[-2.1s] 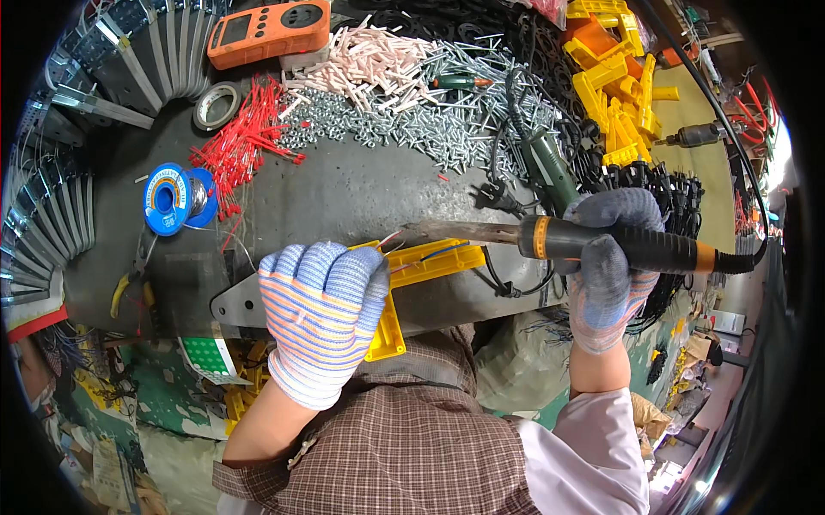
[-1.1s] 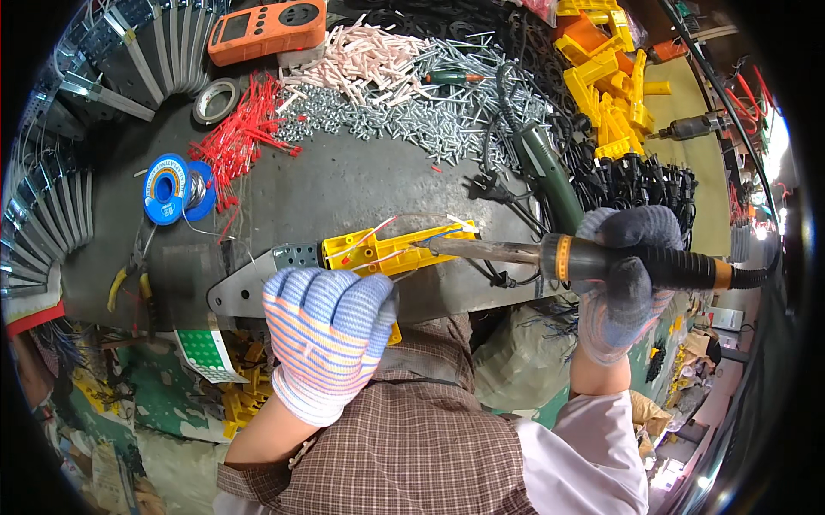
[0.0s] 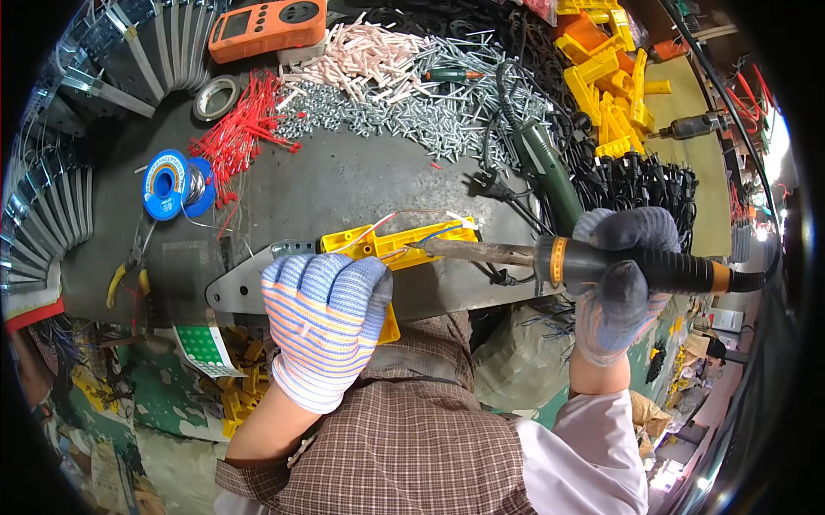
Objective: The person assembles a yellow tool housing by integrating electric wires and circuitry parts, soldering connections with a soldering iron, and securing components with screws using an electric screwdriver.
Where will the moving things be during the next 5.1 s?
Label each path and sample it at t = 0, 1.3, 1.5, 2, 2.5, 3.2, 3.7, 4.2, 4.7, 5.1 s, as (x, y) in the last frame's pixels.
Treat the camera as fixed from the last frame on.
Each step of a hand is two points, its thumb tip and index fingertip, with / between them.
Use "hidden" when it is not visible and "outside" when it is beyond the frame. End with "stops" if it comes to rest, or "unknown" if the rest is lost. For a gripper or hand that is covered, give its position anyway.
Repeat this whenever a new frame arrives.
black and orange soldering iron: (580, 263) (378, 11) (377, 19) stops
yellow tool housing with metal plate: (365, 247) (354, 250) (354, 250) (382, 285) (379, 277) (389, 275) (431, 251) (417, 257) stops
black power cord with plug: (508, 277) (508, 277) (508, 277) (538, 209) (530, 205) (539, 214) stops
left hand: (379, 285)/(375, 267) (293, 247)/(286, 222) (224, 256)/(217, 230) (453, 213)/(436, 204) (476, 225)/(445, 241) (401, 241)/(404, 230) (418, 278)/(419, 263) (406, 283)/(403, 268) stops
right hand: (595, 283)/(610, 235) (425, 33)/outside (485, 166)/(485, 142) (478, 250)/(484, 226) (482, 256)/(490, 236) (487, 255)/(479, 233) (475, 270)/(477, 244) (446, 288)/(455, 275) (455, 296)/(452, 278) (441, 289)/(447, 273)

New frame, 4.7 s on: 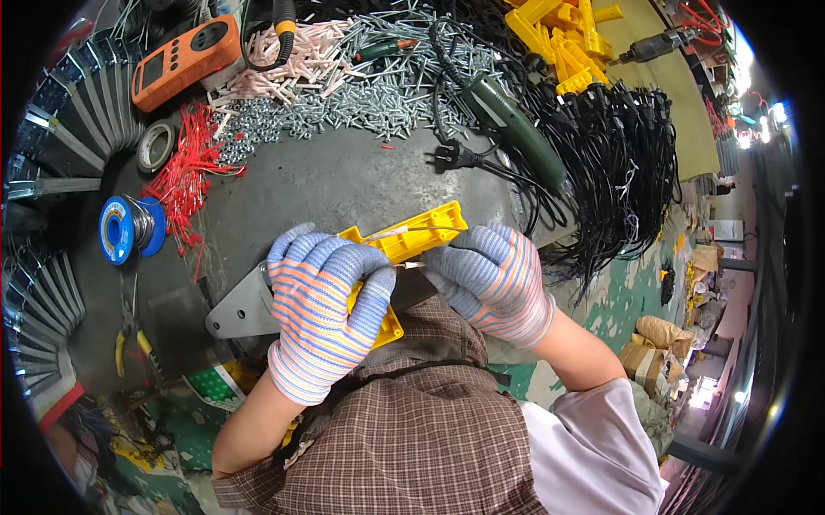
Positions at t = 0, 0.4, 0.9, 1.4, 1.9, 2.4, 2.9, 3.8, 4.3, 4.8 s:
yellow tool housing with metal plate: (384, 250) (383, 249) (380, 245) (364, 283) (349, 286) (350, 286) (357, 272) (360, 274) (357, 273) (316, 251)
black power cord with plug: (511, 178) (508, 178) (506, 176) (505, 180) (511, 244) (510, 244) (515, 246) (494, 170) stops
left hand: (386, 277)/(374, 267) (386, 276)/(376, 265) (385, 278)/(375, 262) (365, 245)/(352, 223) (361, 248)/(356, 236) (351, 245)/(346, 232) (349, 239)/(339, 225) (346, 238)/(340, 218) (344, 237)/(340, 220) (472, 285)/(461, 228)
right hand: (439, 277)/(431, 261) (423, 274)/(424, 257) (428, 275)/(427, 255) (427, 289)/(425, 263) (370, 280)/(385, 268) (383, 268)/(392, 262) (378, 297)/(375, 267) (497, 250)/(469, 212) (452, 293)/(418, 296) (433, 319)/(400, 301)

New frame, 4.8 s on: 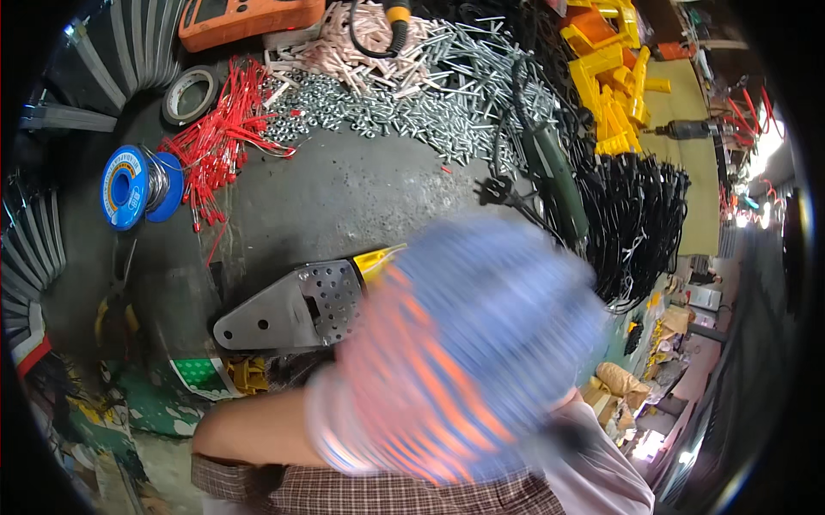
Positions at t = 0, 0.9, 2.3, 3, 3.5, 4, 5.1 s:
yellow tool housing with metal plate: (361, 273) (386, 288) (326, 272) (332, 275) (324, 269) (326, 289) (309, 277)
yellow housing cover: hidden hidden hidden hidden hidden (614, 97) (589, 76)
black power cord with plug: (531, 212) hidden (463, 249) (457, 251) (511, 256) (510, 246) (526, 249)
left hand: (538, 347)/(545, 300) (373, 319)/(319, 237) unknown
right hand: (476, 361)/(444, 339) (434, 222)/(417, 179) (468, 253)/(460, 239) (481, 256)/(463, 238) (370, 277)/(383, 259) (388, 308)/(385, 274) (595, 100)/(590, 86)

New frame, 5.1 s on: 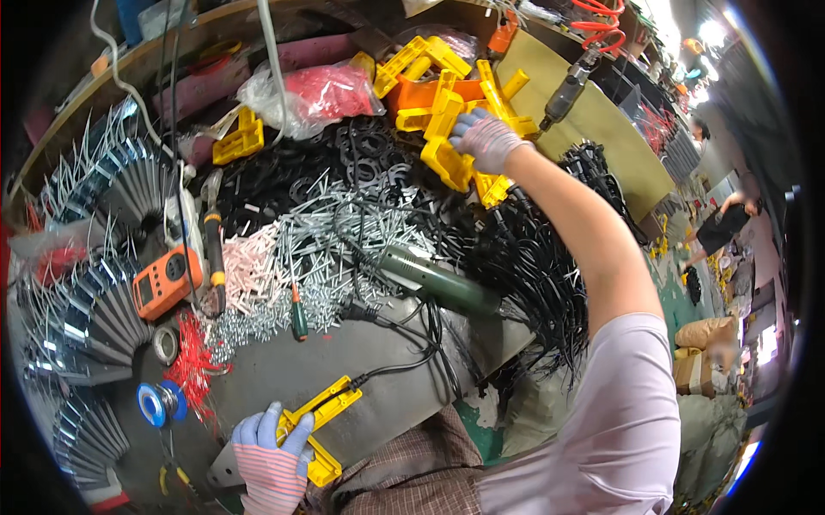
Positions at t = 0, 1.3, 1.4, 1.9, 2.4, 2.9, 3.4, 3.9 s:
yellow tool housing with metal plate: (294, 427) (278, 429) (278, 437) (266, 415) (282, 428) (273, 442) stops
yellow housing cover: (446, 144) (302, 434) (296, 436) (296, 417) (306, 422) stops
small green and orange screwdriver: (298, 314) (298, 314) (298, 314) (298, 314) (298, 314) (298, 292) (320, 253) (320, 253)
left hand: (305, 455)/(303, 420) (331, 473)/(324, 451) (342, 501)/(334, 485) (333, 466)/(307, 434) (368, 461)/(337, 450) (316, 449)/(297, 424) (268, 345)/(266, 333) (237, 340)/(230, 333)
right hand: (473, 156)/(461, 146) (336, 430)/(306, 396) (333, 425)/(303, 394) (319, 400)/(307, 382) (297, 403)/(286, 380) (317, 331)/(311, 308) (334, 323)/(328, 311) (319, 327)/(317, 319)

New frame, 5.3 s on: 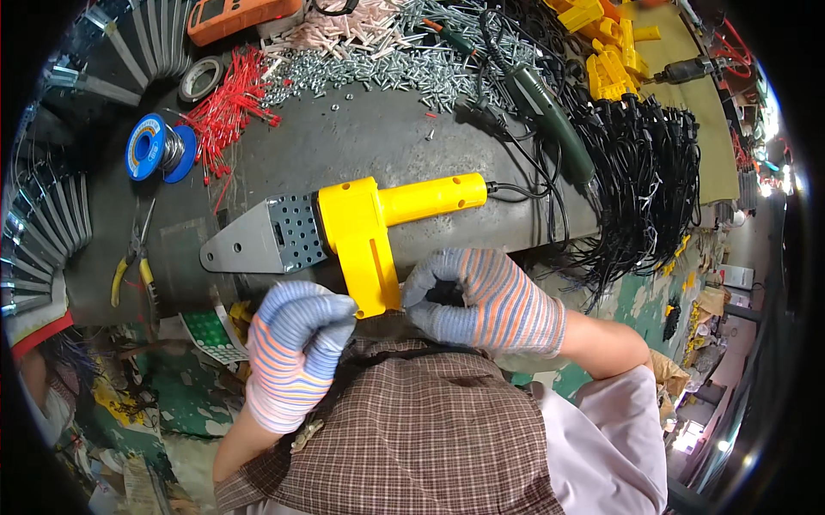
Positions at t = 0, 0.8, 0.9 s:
left hand: (348, 319)/(339, 301) (401, 321)/(390, 282) (399, 320)/(388, 283)
right hand: (415, 319)/(412, 303) (355, 179)/(371, 164) (350, 181)/(366, 170)

